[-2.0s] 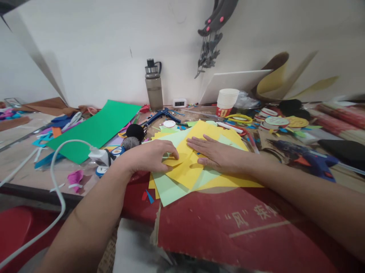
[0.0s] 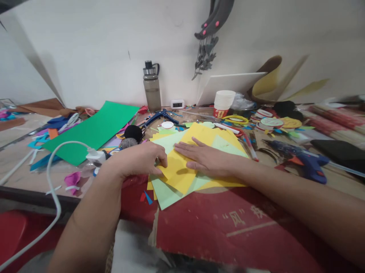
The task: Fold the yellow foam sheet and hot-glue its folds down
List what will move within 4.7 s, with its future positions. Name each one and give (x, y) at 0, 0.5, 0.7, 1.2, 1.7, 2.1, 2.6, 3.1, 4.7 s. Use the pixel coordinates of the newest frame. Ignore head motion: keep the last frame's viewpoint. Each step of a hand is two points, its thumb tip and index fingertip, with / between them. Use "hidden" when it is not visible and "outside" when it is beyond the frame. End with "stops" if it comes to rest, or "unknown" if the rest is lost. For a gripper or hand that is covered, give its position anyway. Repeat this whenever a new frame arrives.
yellow foam sheet: (187, 156) (185, 159) (186, 159) (186, 160) (184, 149) (185, 150) (184, 147) (187, 145) (189, 146)
left hand: (161, 173)/(166, 169) (160, 173)/(164, 171) (159, 173)/(165, 171) (157, 170)/(164, 171) (158, 149)/(164, 151) (155, 155)/(163, 156) (156, 153)/(162, 155) (156, 154)/(162, 155) (164, 155)/(165, 154)
right hand: (184, 167)/(174, 151) (190, 175)/(178, 153) (196, 166)/(183, 150) (198, 155)/(189, 147) (195, 153)/(187, 133) (187, 162)/(178, 147) (186, 162)/(179, 144) (198, 143)/(192, 135) unknown

